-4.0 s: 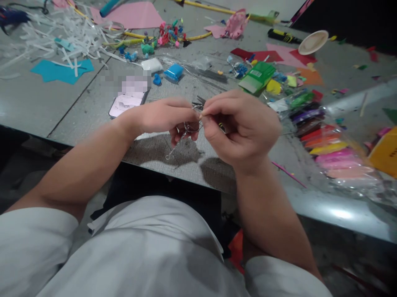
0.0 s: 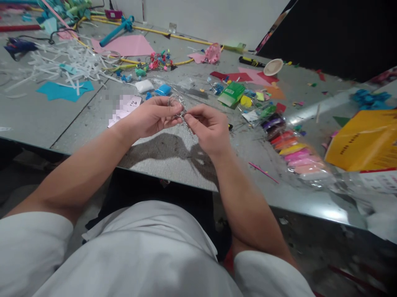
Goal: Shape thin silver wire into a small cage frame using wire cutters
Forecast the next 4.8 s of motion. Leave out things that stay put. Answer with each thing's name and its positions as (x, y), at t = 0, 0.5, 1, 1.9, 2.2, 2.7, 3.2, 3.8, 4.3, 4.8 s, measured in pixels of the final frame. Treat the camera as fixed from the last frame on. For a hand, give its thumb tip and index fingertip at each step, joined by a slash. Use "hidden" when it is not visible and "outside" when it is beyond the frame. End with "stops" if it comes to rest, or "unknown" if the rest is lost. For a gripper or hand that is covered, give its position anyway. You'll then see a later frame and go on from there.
silver wire cage frame: (181, 112) (178, 111) (181, 111) (180, 120) (182, 116) (185, 114) (181, 114) (177, 120) (176, 117) (176, 114)
left hand: (184, 106)/(172, 109) (180, 102)/(169, 105) (181, 113)/(167, 107) (179, 120)/(167, 116) (182, 117)/(175, 117) (182, 117)/(178, 116) (187, 117)/(171, 113) (183, 131)/(172, 121) (180, 127)/(172, 115) (181, 124)/(172, 114)
right hand: (174, 115)/(186, 120) (178, 107)/(186, 119) (180, 112)/(188, 117) (185, 128)/(187, 130) (177, 130)/(184, 126) (180, 120)/(188, 122) (189, 116)/(192, 119) (182, 127)/(194, 131) (181, 120)/(194, 125) (183, 122)/(195, 123)

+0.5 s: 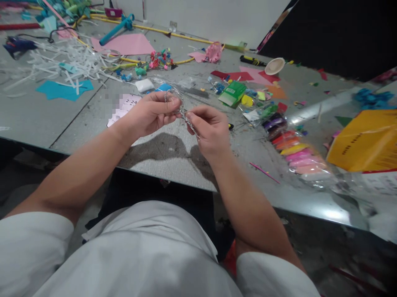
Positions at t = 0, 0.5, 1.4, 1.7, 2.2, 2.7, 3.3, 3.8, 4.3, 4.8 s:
silver wire cage frame: (179, 111) (181, 110) (180, 119) (183, 116) (185, 114) (181, 114) (178, 120) (176, 116) (176, 114) (175, 112)
left hand: (181, 101)/(169, 104) (182, 112)/(167, 107) (180, 120)/(168, 116) (182, 117)/(176, 116) (183, 116)/(179, 116) (187, 117)/(172, 112) (183, 130)/(173, 120) (180, 127)/(172, 114) (182, 124)/(172, 113) (182, 121)/(169, 110)
right hand: (179, 107)/(186, 119) (181, 111)/(188, 117) (185, 128)/(188, 130) (178, 129)/(185, 125) (181, 119)/(189, 122) (190, 116)/(192, 119) (183, 127)/(194, 130) (182, 119)/(195, 124) (184, 122)/(195, 123) (188, 115)/(186, 121)

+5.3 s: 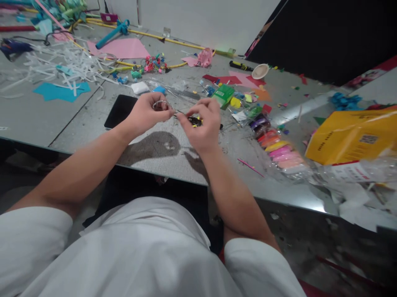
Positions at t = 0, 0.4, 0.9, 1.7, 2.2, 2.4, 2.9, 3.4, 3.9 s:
silver wire cage frame: (167, 109) (169, 111) (167, 110) (168, 112) (170, 114) stops
left hand: (176, 112)/(163, 110) (176, 118)/(165, 110) (173, 116)/(160, 110) (178, 119)/(163, 112) (180, 118)/(170, 112) (175, 121)/(174, 117) (171, 126)/(172, 122) (173, 120)/(170, 118) (170, 116)/(171, 118)
right hand: (178, 108)/(185, 117) (172, 118)/(183, 121) (175, 120)/(177, 121) (174, 113)/(184, 120) (172, 114)/(184, 116) (171, 116)/(185, 115) (171, 119)/(182, 118) (178, 109)/(184, 116) (172, 117)/(184, 119)

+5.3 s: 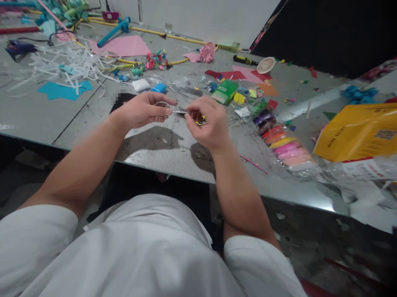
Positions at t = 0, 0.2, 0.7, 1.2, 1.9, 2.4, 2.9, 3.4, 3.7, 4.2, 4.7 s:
left hand: (178, 110)/(172, 110) (180, 111)/(174, 107) (174, 116)/(168, 113) (171, 112)/(168, 109) (177, 111)/(170, 110) (175, 116)/(168, 112) (178, 113)/(169, 110) (175, 111)/(168, 108) (173, 113)/(168, 110) (175, 117)/(168, 113) (175, 118)/(167, 114)
right hand: (185, 115)/(181, 115) (182, 107)/(188, 102) (179, 119)/(179, 124) (173, 118)/(177, 123) (179, 117)/(176, 123) (174, 119)/(181, 124) (178, 123)/(183, 130) (171, 124)/(177, 127) (175, 123)/(179, 127) (180, 126)/(183, 123) (183, 122)/(180, 124)

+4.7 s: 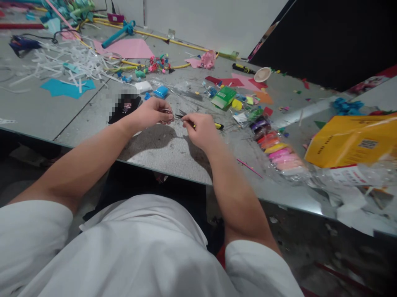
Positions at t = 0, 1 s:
left hand: (175, 120)/(168, 116) (135, 118)/(121, 107)

